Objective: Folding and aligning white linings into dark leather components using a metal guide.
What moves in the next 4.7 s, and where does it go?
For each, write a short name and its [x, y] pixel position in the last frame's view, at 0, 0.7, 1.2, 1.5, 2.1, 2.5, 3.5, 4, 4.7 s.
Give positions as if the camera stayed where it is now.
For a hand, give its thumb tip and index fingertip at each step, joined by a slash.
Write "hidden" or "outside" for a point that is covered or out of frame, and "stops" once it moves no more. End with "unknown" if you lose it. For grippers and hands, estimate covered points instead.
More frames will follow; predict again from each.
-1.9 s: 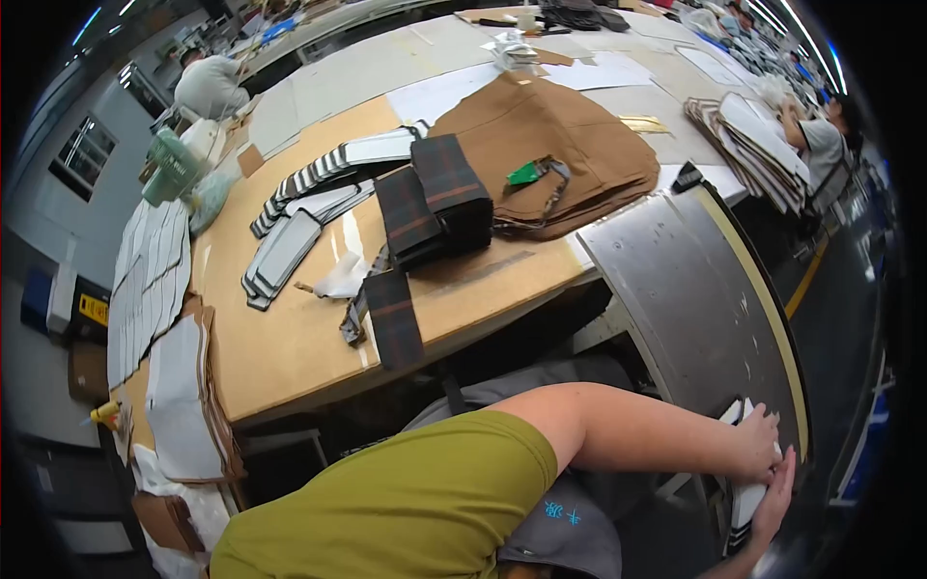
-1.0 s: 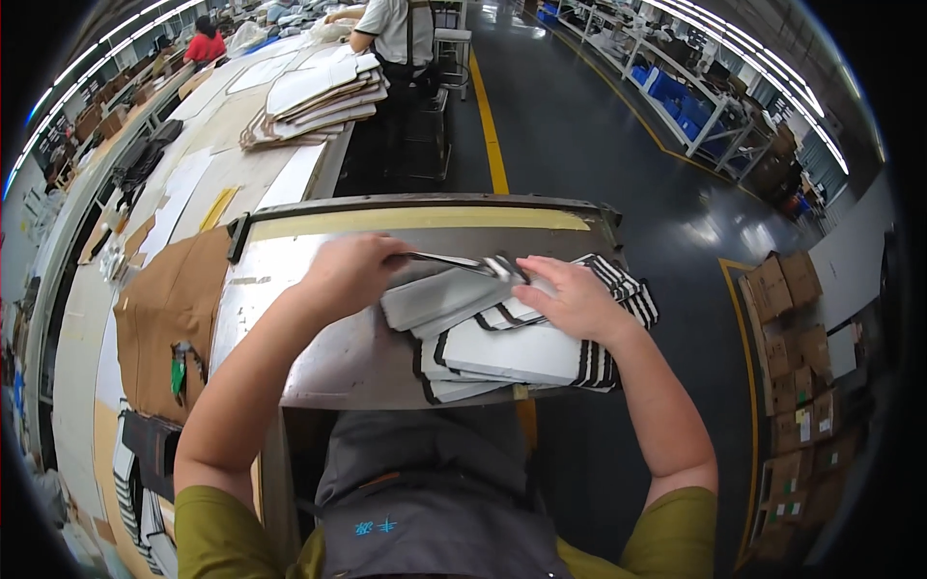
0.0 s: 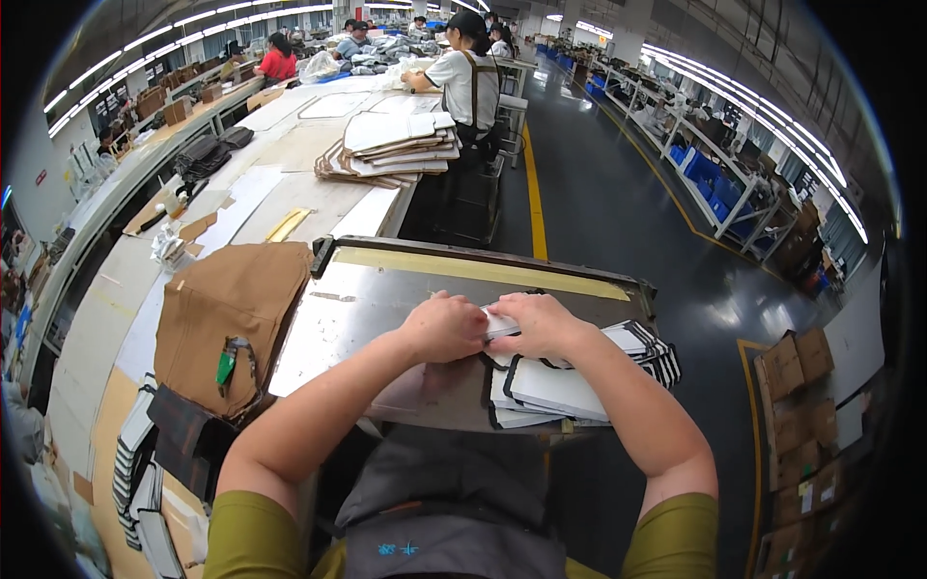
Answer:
white-lined dark leather piece: [497, 324] [493, 321] [496, 302] [476, 263] [486, 261] [467, 289] [463, 282] [465, 285] [455, 214]
left hand: [479, 351]/[482, 328] [480, 358]/[484, 319] [479, 338]/[478, 327] [446, 268]/[448, 270] [463, 316]/[462, 302] [446, 305]/[462, 278] [444, 298]/[464, 273] [441, 304]/[463, 282] [447, 249]/[428, 219]
right hand: [493, 353]/[494, 313] [496, 353]/[493, 318] [494, 346]/[494, 329] [492, 296]/[496, 305] [487, 268]/[478, 250] [485, 314]/[470, 282] [490, 304]/[476, 278] [490, 306]/[477, 288] [506, 257]/[511, 253]

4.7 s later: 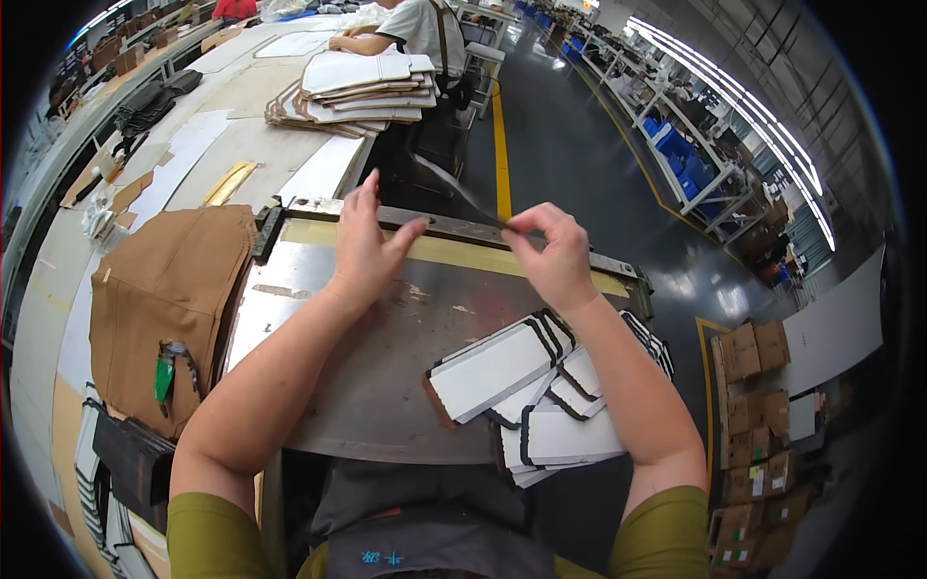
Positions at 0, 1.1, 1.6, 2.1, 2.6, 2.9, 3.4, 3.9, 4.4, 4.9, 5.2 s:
white-lined dark leather piece: [461, 191] [458, 280] [455, 291] [408, 304] [370, 398] stops
white-lined dark leather piece: [487, 371] [487, 371] [487, 371] [487, 371] [478, 378] [480, 379] [494, 341] [613, 225] [451, 280] stops
left hand: [430, 225]/[406, 183] [421, 275]/[447, 252] [417, 280]/[442, 267] [372, 291]/[401, 280] [394, 394]/[418, 366] [438, 404]/[449, 372] [492, 335]/[490, 325] [492, 381]/[522, 370] [417, 289]/[439, 260] stops
right hand: [504, 239]/[510, 234] [476, 299]/[457, 255] [473, 300]/[453, 265] [494, 368]/[467, 320] [484, 400]/[463, 350] [492, 393]/[465, 343] [492, 345]/[496, 337] [640, 182]/[633, 225] [461, 300]/[439, 275] [464, 302]/[452, 262] [469, 302]/[454, 262]

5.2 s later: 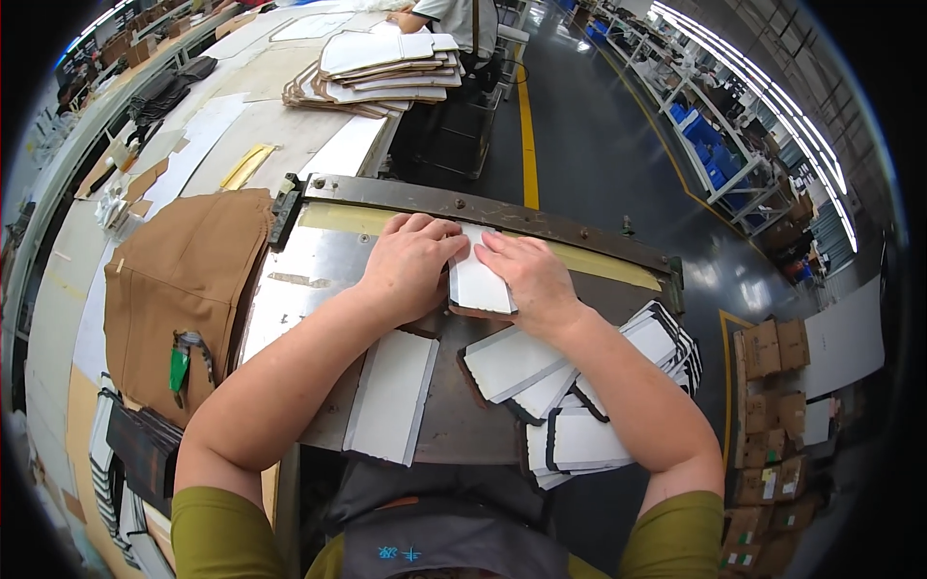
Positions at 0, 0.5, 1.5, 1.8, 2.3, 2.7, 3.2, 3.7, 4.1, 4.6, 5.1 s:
white-lined dark leather piece: [479, 275] [483, 288] [476, 240] [473, 257] [476, 266] [477, 268] [474, 279] [402, 381] [390, 396] stops
white-lined dark leather piece: [511, 362] [511, 362] [511, 362] [511, 362] [511, 362] [511, 362] [511, 362] [508, 359] [513, 344] [558, 280] [504, 250]
left hand: [439, 276]/[463, 245] [458, 285]/[474, 258] [460, 274]/[486, 257] [445, 279]/[472, 264] [441, 262]/[466, 243] [439, 262]/[465, 244] [438, 262]/[462, 252] [355, 335]/[391, 336] [475, 363]/[498, 326] [541, 372]/[549, 358] [471, 269]/[450, 247]
right hand: [496, 293]/[482, 251] [490, 304]/[481, 260] [493, 287]/[488, 261] [489, 293]/[480, 255] [502, 285]/[478, 248] [503, 291]/[480, 248] [496, 289]/[485, 239] [547, 375]/[502, 331] [542, 352]/[513, 312] [549, 279]/[534, 291] [506, 264]/[480, 241]

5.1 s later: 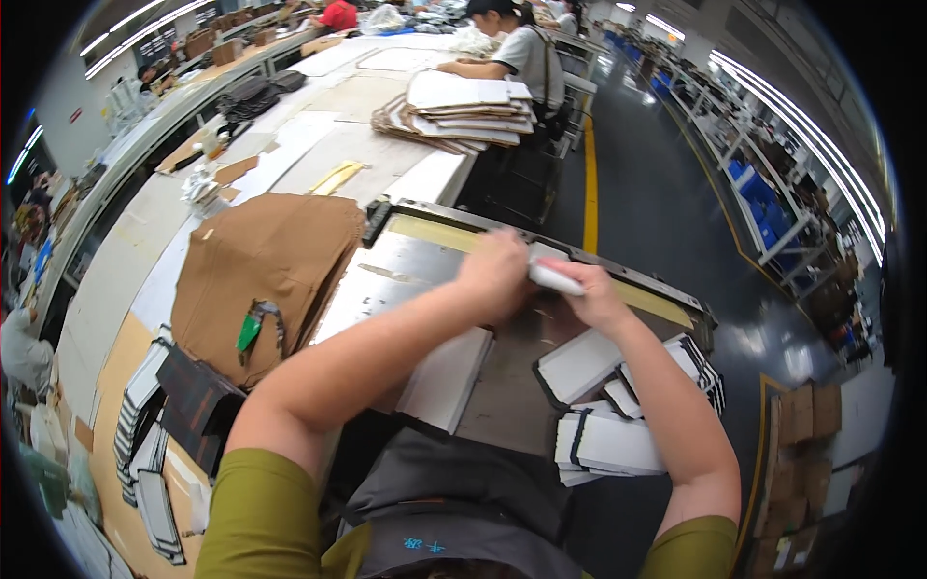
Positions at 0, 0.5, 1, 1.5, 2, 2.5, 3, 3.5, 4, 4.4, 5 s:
white-lined dark leather piece: [555, 272] [540, 292] [536, 299] [538, 302] [538, 302] [537, 255] [540, 271] [535, 290] [535, 301] [492, 321] [443, 361]
white-lined dark leather piece: [579, 366] [579, 366] [579, 366] [579, 366] [579, 366] [579, 366] [579, 366] [579, 366] [579, 366] [579, 366] [577, 326]
left hand: [526, 289]/[511, 269] [506, 288]/[530, 272] [497, 298]/[525, 274] [498, 296]/[527, 271] [502, 287]/[521, 281] [516, 282]/[541, 264] [504, 288]/[531, 278] [512, 278]/[528, 266] [505, 293]/[529, 280] [470, 288]/[497, 287] [531, 362]/[555, 331]
right hand: [556, 289]/[536, 266] [552, 307]/[543, 281] [548, 308]/[539, 277] [550, 310]/[544, 275] [557, 302]/[553, 278] [551, 295]/[551, 289] [541, 310]/[543, 270] [551, 305]/[543, 263] [549, 308]/[541, 273] [595, 331]/[573, 286] [582, 349]/[566, 302]

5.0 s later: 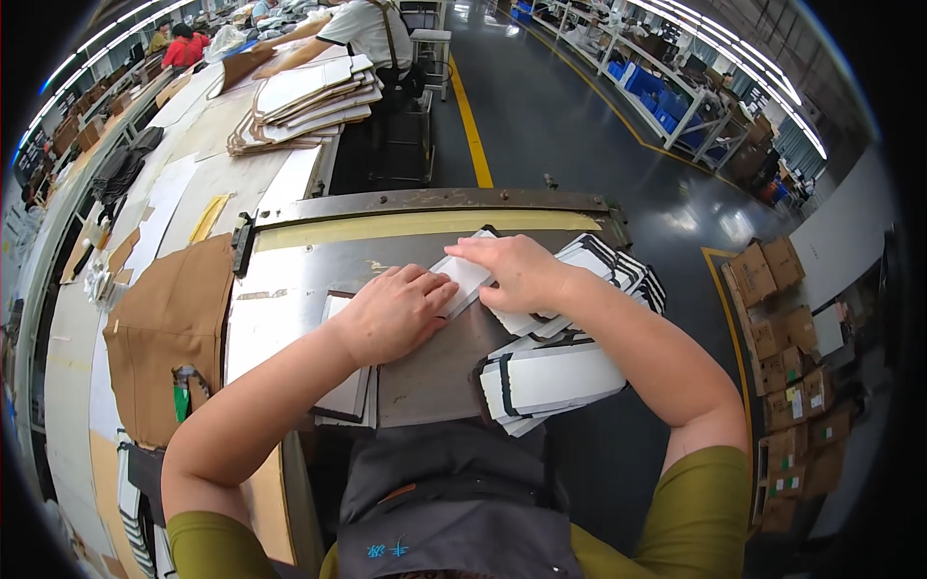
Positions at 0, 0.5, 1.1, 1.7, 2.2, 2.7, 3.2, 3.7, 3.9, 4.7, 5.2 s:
white-lined dark leather piece: [463, 275] [442, 186] [417, 258] [414, 261] [414, 273] [416, 179] [413, 233] [409, 248] [412, 248] [393, 257] [349, 369]
left hand: [438, 326]/[451, 287] [428, 219]/[433, 198] [394, 253]/[398, 231] [391, 248]/[396, 232] [394, 254]/[393, 242] [343, 217]/[347, 161] [383, 260]/[411, 247] [379, 262]/[401, 239] [379, 261]/[402, 235] [364, 267]/[390, 250] [427, 344]/[464, 332]
right hand: [488, 294]/[454, 253] [459, 189]/[427, 170] [434, 268]/[411, 245] [428, 270]/[405, 245] [439, 262]/[422, 224] [459, 197]/[453, 193] [427, 272]/[412, 234] [433, 259]/[407, 236] [434, 256]/[409, 233] [460, 260]/[437, 230] [563, 305]/[518, 275]

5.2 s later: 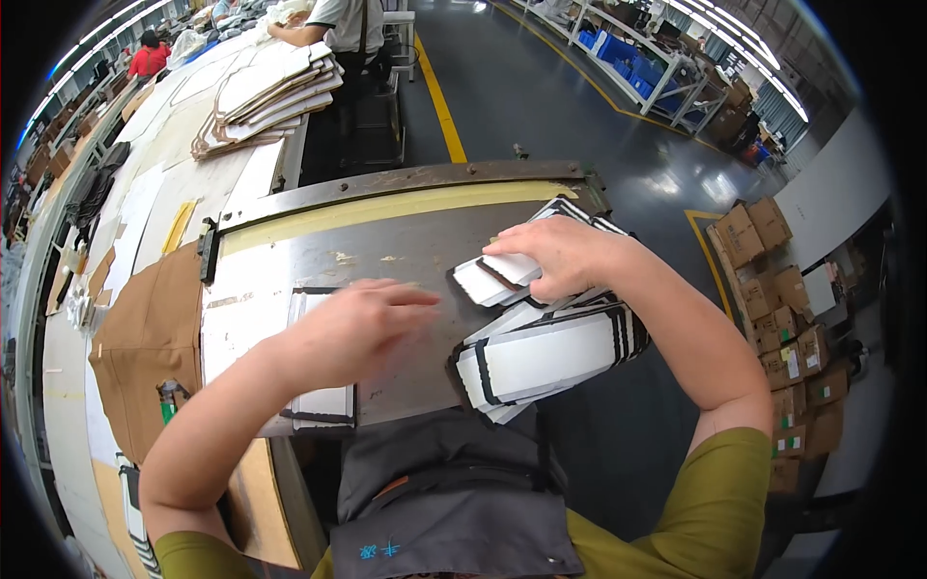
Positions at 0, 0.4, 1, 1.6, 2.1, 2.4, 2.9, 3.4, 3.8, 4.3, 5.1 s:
white-lined dark leather piece: [516, 263] [505, 215] [636, 117] [438, 213] [518, 204] [543, 205] [481, 159] [427, 212] [434, 211] [346, 166] [404, 235]
white-lined dark leather piece: hidden hidden hidden hidden hidden hidden hidden [448, 217] [456, 217] [568, 180] [499, 297]
stack of white-lined leather pieces: [547, 326] [547, 326] [547, 326] [547, 326] [553, 316] [529, 303] [513, 318] stops
left hand: [398, 335]/[435, 318] [518, 300]/[530, 265] [513, 306]/[524, 264] [451, 225]/[449, 192] [511, 225]/[504, 248] [531, 225]/[521, 246] [469, 178]/[477, 193] [406, 234]/[421, 243] [412, 235]/[422, 248] [340, 206]/[350, 204] [369, 240]/[378, 214]
right hand: [540, 280]/[490, 251] [517, 222]/[511, 231] [669, 83]/[658, 108] [461, 224]/[438, 211] [596, 362]/[621, 282] [568, 320]/[568, 256] [576, 292]/[574, 210] [472, 199]/[462, 203] [475, 204]/[466, 204] [587, 196]/[581, 189] [423, 240]/[386, 218]

